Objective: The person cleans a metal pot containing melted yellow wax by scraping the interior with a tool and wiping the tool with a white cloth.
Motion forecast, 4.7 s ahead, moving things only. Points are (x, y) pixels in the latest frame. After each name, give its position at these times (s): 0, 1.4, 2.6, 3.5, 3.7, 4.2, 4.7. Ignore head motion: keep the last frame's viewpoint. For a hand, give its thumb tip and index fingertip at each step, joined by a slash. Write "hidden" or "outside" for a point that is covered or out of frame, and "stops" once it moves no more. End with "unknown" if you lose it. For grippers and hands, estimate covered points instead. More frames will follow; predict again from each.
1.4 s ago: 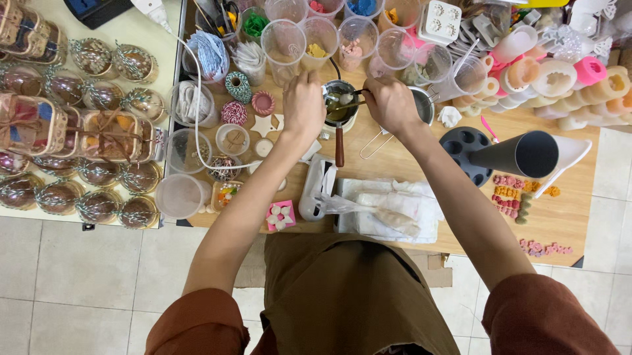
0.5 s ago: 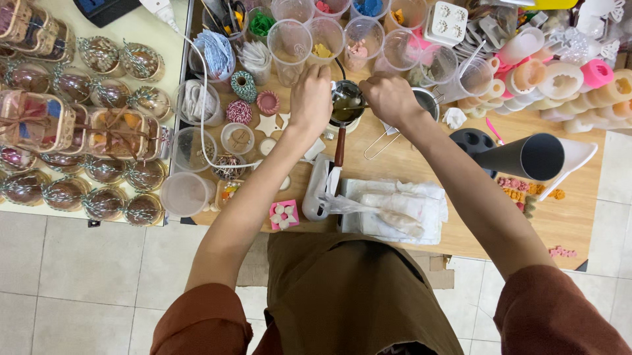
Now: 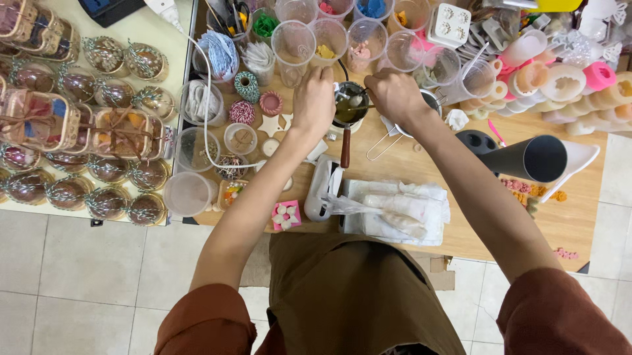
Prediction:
right hand: (371, 89)/(375, 89) (382, 95)/(384, 91) (381, 93)/(386, 92) (364, 110)/(368, 106) (363, 108)/(366, 105) (362, 107)/(365, 104) (373, 94)/(377, 90)

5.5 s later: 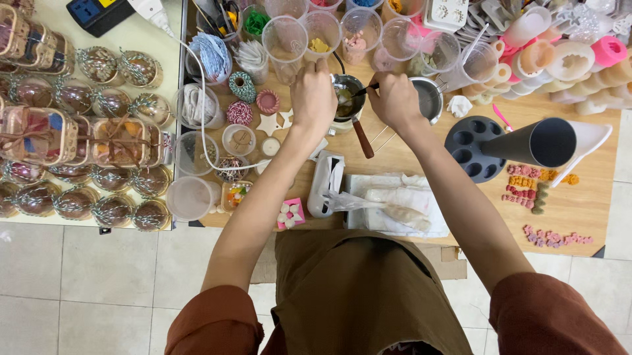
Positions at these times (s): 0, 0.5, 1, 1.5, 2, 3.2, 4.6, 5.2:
black-handled spatula: (363, 91) (356, 93) (357, 93) (358, 95) (352, 99) (356, 91) (355, 84) (353, 83)
right hand: (370, 89)/(373, 87) (364, 89)/(368, 88) (364, 91)/(368, 91) (366, 101)/(370, 97) (363, 108)/(364, 102) (362, 93)/(366, 89) (359, 87)/(362, 85) (357, 80)/(360, 77)

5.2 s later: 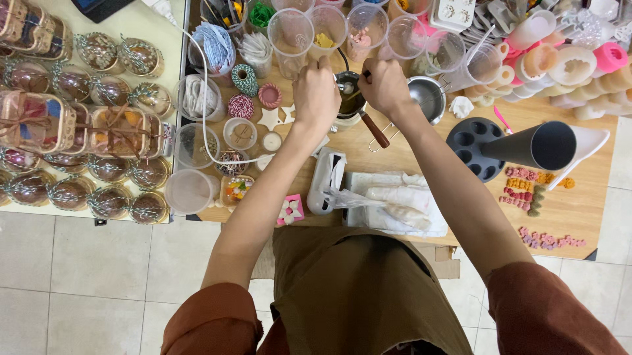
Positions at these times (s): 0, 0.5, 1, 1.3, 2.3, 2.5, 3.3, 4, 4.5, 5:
black-handled spatula: (359, 80) (365, 84) (369, 88) (365, 91) (365, 88) (364, 90) (363, 97) (366, 86) (364, 91) (366, 79)
right hand: (363, 77)/(367, 75) (369, 81)/(372, 77) (373, 84)/(377, 81) (368, 87)/(373, 84) (370, 87)/(373, 84) (368, 88)/(373, 85) (367, 103)/(370, 98) (374, 85)/(377, 81) (372, 84)/(373, 83) (377, 71)/(377, 67)

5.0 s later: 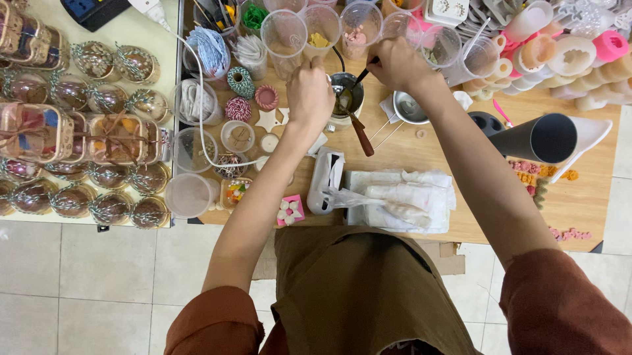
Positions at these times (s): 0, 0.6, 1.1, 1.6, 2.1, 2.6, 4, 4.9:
black-handled spatula: (361, 76) (355, 95) (350, 109) (351, 111) (359, 103) (358, 99) (373, 84) (379, 94)
left hand: (323, 80)/(319, 67) (324, 84)/(320, 70) (326, 84)/(321, 73) (330, 86)/(323, 76) (330, 87)/(323, 75) (328, 87)/(321, 74) (323, 83)/(316, 74) (321, 85)/(315, 84)
right hand: (372, 67)/(372, 63) (365, 98)/(366, 94) (359, 112)/(359, 109) (357, 118)/(362, 121) (368, 112)/(369, 110) (368, 107)/(368, 100) (389, 81)/(390, 78) (392, 96)/(395, 94)

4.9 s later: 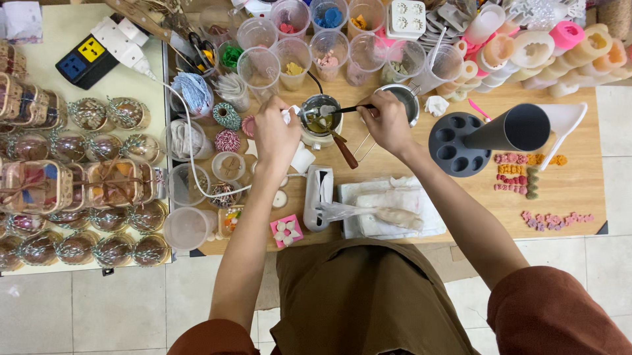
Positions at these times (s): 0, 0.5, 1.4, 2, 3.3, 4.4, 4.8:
folded white tissue: (289, 114) (281, 114) (292, 112) (295, 113) (295, 122) (294, 131) (320, 150)
left hand: (291, 109)/(286, 110) (285, 108)/(280, 108) (295, 107)/(291, 107) (297, 108)/(292, 110) (298, 120)/(294, 118) (293, 135)/(287, 127) (320, 148)/(314, 136)

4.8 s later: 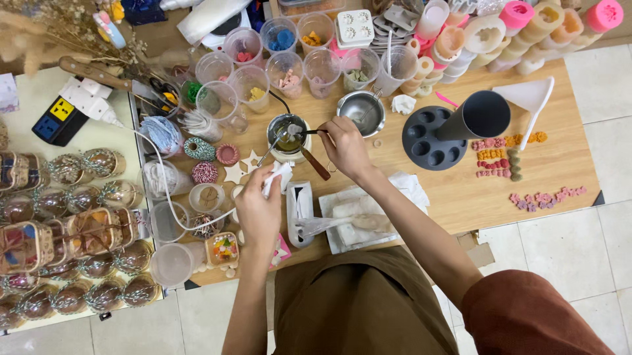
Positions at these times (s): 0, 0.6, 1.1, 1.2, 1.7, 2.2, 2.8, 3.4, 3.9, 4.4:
black-handled spatula: (308, 131) (308, 136) (304, 132) (306, 131) (298, 138) (298, 140) (299, 142) stops
crumpled white tissue: (403, 105) (403, 105) (403, 105) (403, 105) (409, 107) (406, 110) (400, 112) (405, 125) (398, 117) (387, 128)
left hand: (277, 174)/(270, 164) (393, 125)/(398, 115) (376, 118)/(374, 117) (380, 117)/(381, 113) (398, 127)/(391, 109) (399, 118)/(390, 115) (401, 120)/(395, 116) (395, 128)/(397, 124) (400, 132)/(389, 116) (382, 142)/(381, 138)
right hand: (322, 134)/(323, 132) (317, 143)/(321, 140) (310, 145)/(315, 143) (313, 138)/(316, 136) (306, 144)/(310, 143) (305, 147)/(307, 145) stops

